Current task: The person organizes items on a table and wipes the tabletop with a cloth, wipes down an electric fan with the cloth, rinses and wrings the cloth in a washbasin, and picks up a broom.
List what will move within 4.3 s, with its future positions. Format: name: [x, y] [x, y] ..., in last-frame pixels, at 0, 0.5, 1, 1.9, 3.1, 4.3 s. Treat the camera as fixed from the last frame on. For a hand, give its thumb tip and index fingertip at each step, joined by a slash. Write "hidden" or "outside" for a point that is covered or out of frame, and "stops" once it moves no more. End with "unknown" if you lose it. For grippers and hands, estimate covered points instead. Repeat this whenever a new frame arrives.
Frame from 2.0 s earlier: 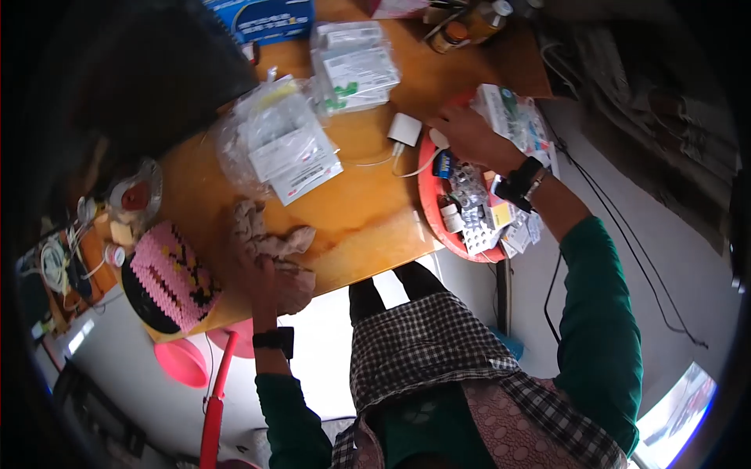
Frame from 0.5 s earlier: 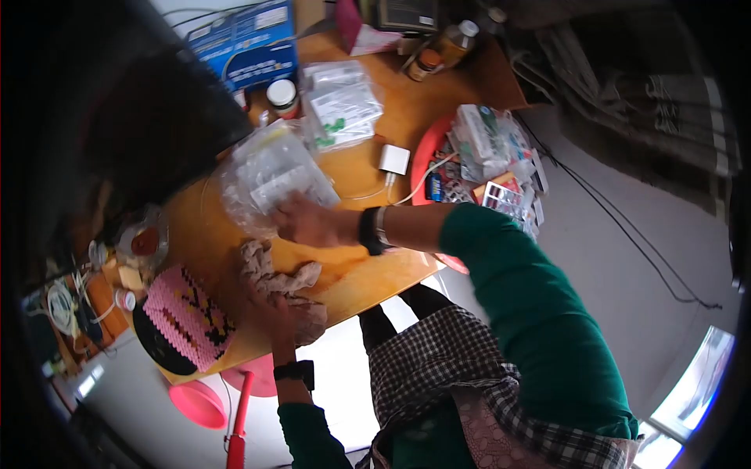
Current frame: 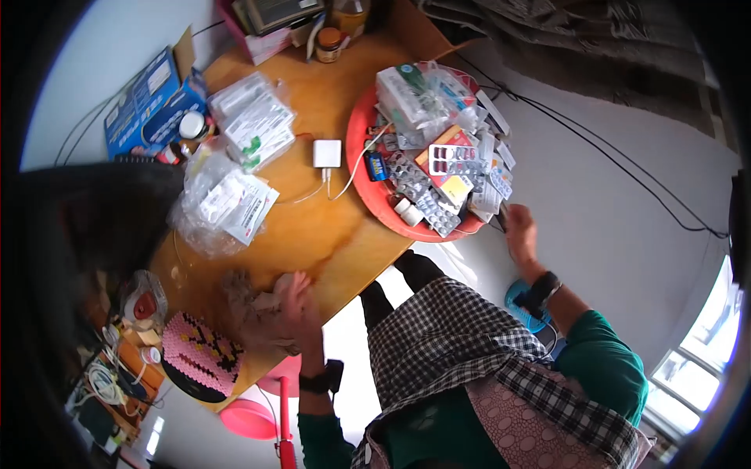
beige cleaning cloth: [258, 307] [258, 307] [258, 307] [258, 307] [258, 307] [257, 348]
red basin full of medicines: [428, 152] [424, 155] [369, 149] [356, 131] stops
white charger with cable: [326, 154] [332, 163] [369, 156] hidden [295, 127] [295, 127]
left hand: [307, 293]/[284, 275] [342, 192]/[341, 189] [348, 166]/[344, 158] [349, 243]/[343, 239] [404, 332]/[411, 318] outside
right hand: [502, 213]/[500, 204] [499, 187]/[496, 184] [451, 171]/[452, 163] [457, 244]/[455, 244] [446, 227]/[449, 222] [275, 316]/[260, 302]

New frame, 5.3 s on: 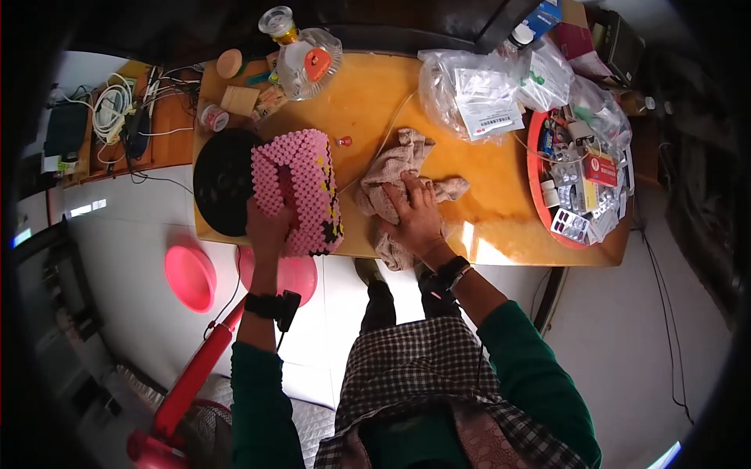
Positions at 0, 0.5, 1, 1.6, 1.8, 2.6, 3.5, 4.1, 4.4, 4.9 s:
beige cleaning cloth: [401, 193] [390, 205] [371, 187] [369, 190] [378, 195] [380, 116] [369, 220] [400, 222] [381, 215] [382, 217]
pink beaded tissue box: [296, 191] [277, 209] [497, 169] [488, 177] stops
clear glass liquor bottle: [307, 61] [307, 61] [307, 61] [307, 61] [307, 61] [244, 88] [369, 101] [391, 111] stops
small clear jar with red label: [214, 117] [214, 117] [214, 117] [214, 117] [214, 117] [214, 117] [214, 117] [214, 117] [214, 113] [221, 96]
left hand: [289, 202]/[265, 192] [259, 229]/[238, 205] [477, 172]/[454, 137] [437, 172]/[417, 145] [318, 98]/[274, 71] [254, 98]/[244, 90] [372, 116]/[363, 91] [344, 118]/[307, 83] [209, 106]/[197, 112] [240, 89]/[224, 85]
right hand: [384, 218]/[388, 184] [378, 228]/[378, 194] [385, 217]/[383, 188] [373, 225]/[379, 189] [370, 223]/[376, 191] [338, 90]/[360, 65] [338, 237]/[333, 211] [347, 247]/[346, 222] stops

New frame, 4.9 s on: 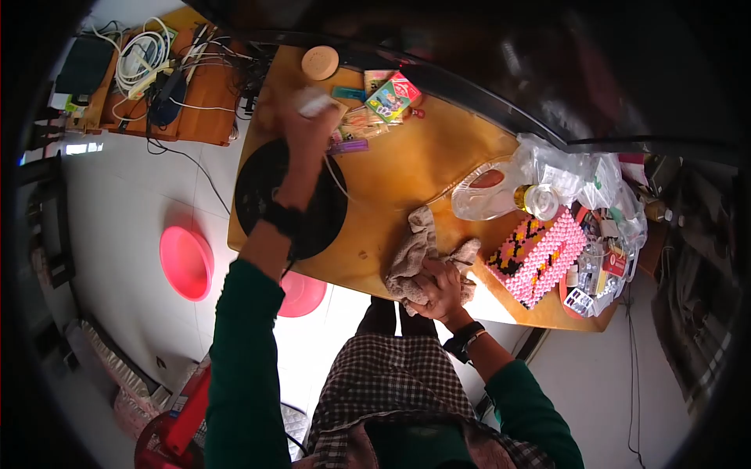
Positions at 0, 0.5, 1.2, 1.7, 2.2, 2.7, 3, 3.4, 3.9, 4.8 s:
beige cleaning cloth: [422, 260] [420, 264] [419, 262] [422, 262] [422, 263] [413, 260] [340, 242] [304, 157] [331, 212] [268, 246]
small clear jar with red label: [311, 103] [469, 153] [461, 167] stops
colorful small card packets: [392, 96] [392, 96] [401, 101] [451, 133] stops
rectangular toothpick box: [322, 108] [322, 108] [322, 108] [322, 108] [401, 120] [422, 113] stops
purple lighter: [350, 147] [350, 147] [354, 139] [358, 134] [366, 147] [375, 161] stops
teal lighter: [347, 93] [347, 93] hidden hidden [415, 144] [422, 145] stops
clear packet of toothpicks: [364, 122] [364, 122] [379, 126] [385, 129] [390, 132] stops
round black plate: [291, 198] [291, 198] [291, 198] [291, 198] [291, 198] [291, 198] [289, 195] [264, 114] [280, 125] [183, 206]
left hand: [345, 108]/[318, 91] [466, 163]/[466, 119] [403, 108]/[381, 93] [420, 125]/[406, 86] [389, 140]/[383, 110] [256, 185]/[241, 167] [231, 218]/[216, 209] [243, 172]/[222, 162] [225, 145]/[232, 140] [163, 258]/[164, 244]
right hand: [409, 298]/[417, 276] [411, 297]/[418, 275] [414, 296]/[418, 275] [411, 296]/[417, 274] [410, 297]/[416, 275] [397, 295]/[394, 275] [320, 260]/[311, 242] [281, 173]/[274, 148] [309, 232]/[302, 215] [255, 267]/[248, 257]

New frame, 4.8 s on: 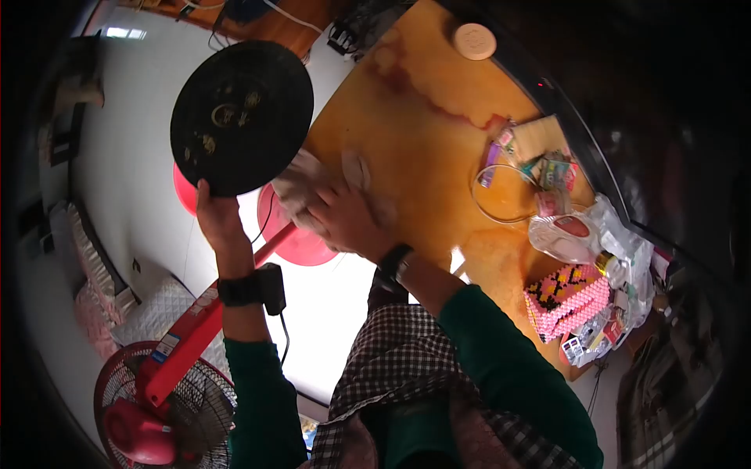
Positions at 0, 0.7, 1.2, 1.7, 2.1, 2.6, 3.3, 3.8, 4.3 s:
beige cleaning cloth: [329, 197] [357, 114] [422, 155] [422, 155] [422, 155] [422, 155] [425, 55] [434, 80] [375, 240]
round black plate: [242, 118] [223, 143] [263, 131] [274, 125] [271, 122] [269, 123] [280, 114] [286, 121] [275, 128]
round wooden container: [474, 42] [474, 42] [474, 42] [472, 38] [483, 64] [542, 123] stops
left hand: [202, 175]/[206, 156] [187, 215]/[193, 192] [216, 199]/[223, 175] [223, 188]/[233, 163] [219, 179]/[229, 158] [216, 178]/[227, 158] [230, 166]/[238, 146] [234, 176]/[240, 161] [227, 200]/[232, 181]
right hand: [319, 220]/[315, 206] [327, 117]/[326, 105] [444, 100]/[473, 66] [451, 43]/[481, 17] [468, 66]/[488, 46] [530, 123]/[555, 97] [408, 34]/[420, 15] [406, 93]/[417, 68] [378, 275]/[369, 252]

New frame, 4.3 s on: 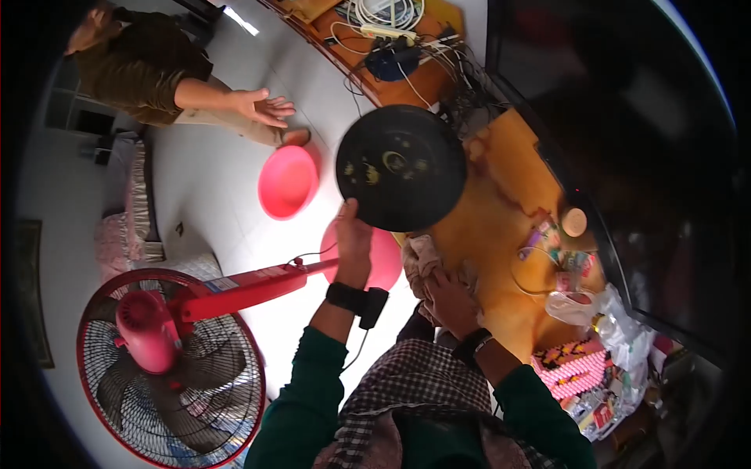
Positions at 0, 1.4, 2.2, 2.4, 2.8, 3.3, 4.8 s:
beige cleaning cloth: [432, 276] [414, 267] [451, 271] [476, 222] [456, 257] [481, 232] [424, 357]
round black plate: [400, 168] [431, 250] [450, 247] [454, 245] [480, 251] [423, 245] [498, 190]
left hand: [353, 198]/[361, 188] [388, 260]/[399, 254] [393, 251]/[405, 247] [396, 251]/[410, 245] [413, 252]/[426, 255] [369, 251]/[380, 244] [443, 177]/[450, 174]
right hand: [429, 297]/[429, 277] [424, 275]/[420, 259] [464, 271]/[468, 252] [463, 224]/[465, 216] [442, 269]/[442, 262] [513, 217]/[504, 212] [427, 353]/[419, 356]

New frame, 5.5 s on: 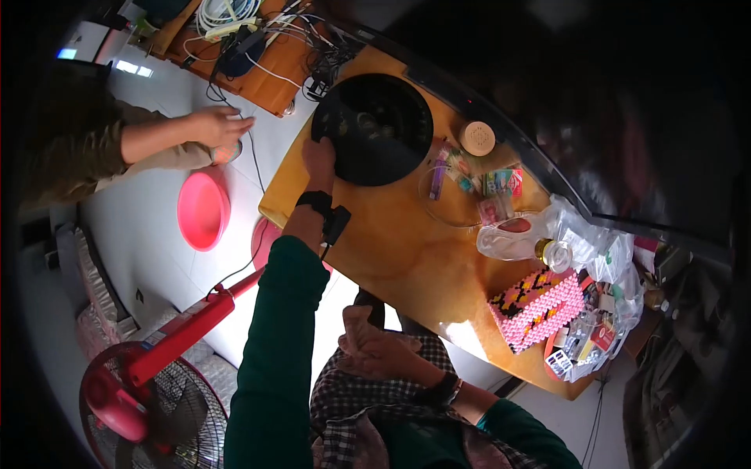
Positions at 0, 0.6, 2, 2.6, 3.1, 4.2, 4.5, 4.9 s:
beige cleaning cloth: [366, 340] [374, 346] outside outside outside hidden [108, 447] [110, 400]
left hand: [323, 132]/[315, 138] [309, 124]/[310, 132] outside outside outside unknown
right hand: [358, 361]/[355, 356] [369, 364]/[368, 358] outside/[411, 465] outside unknown

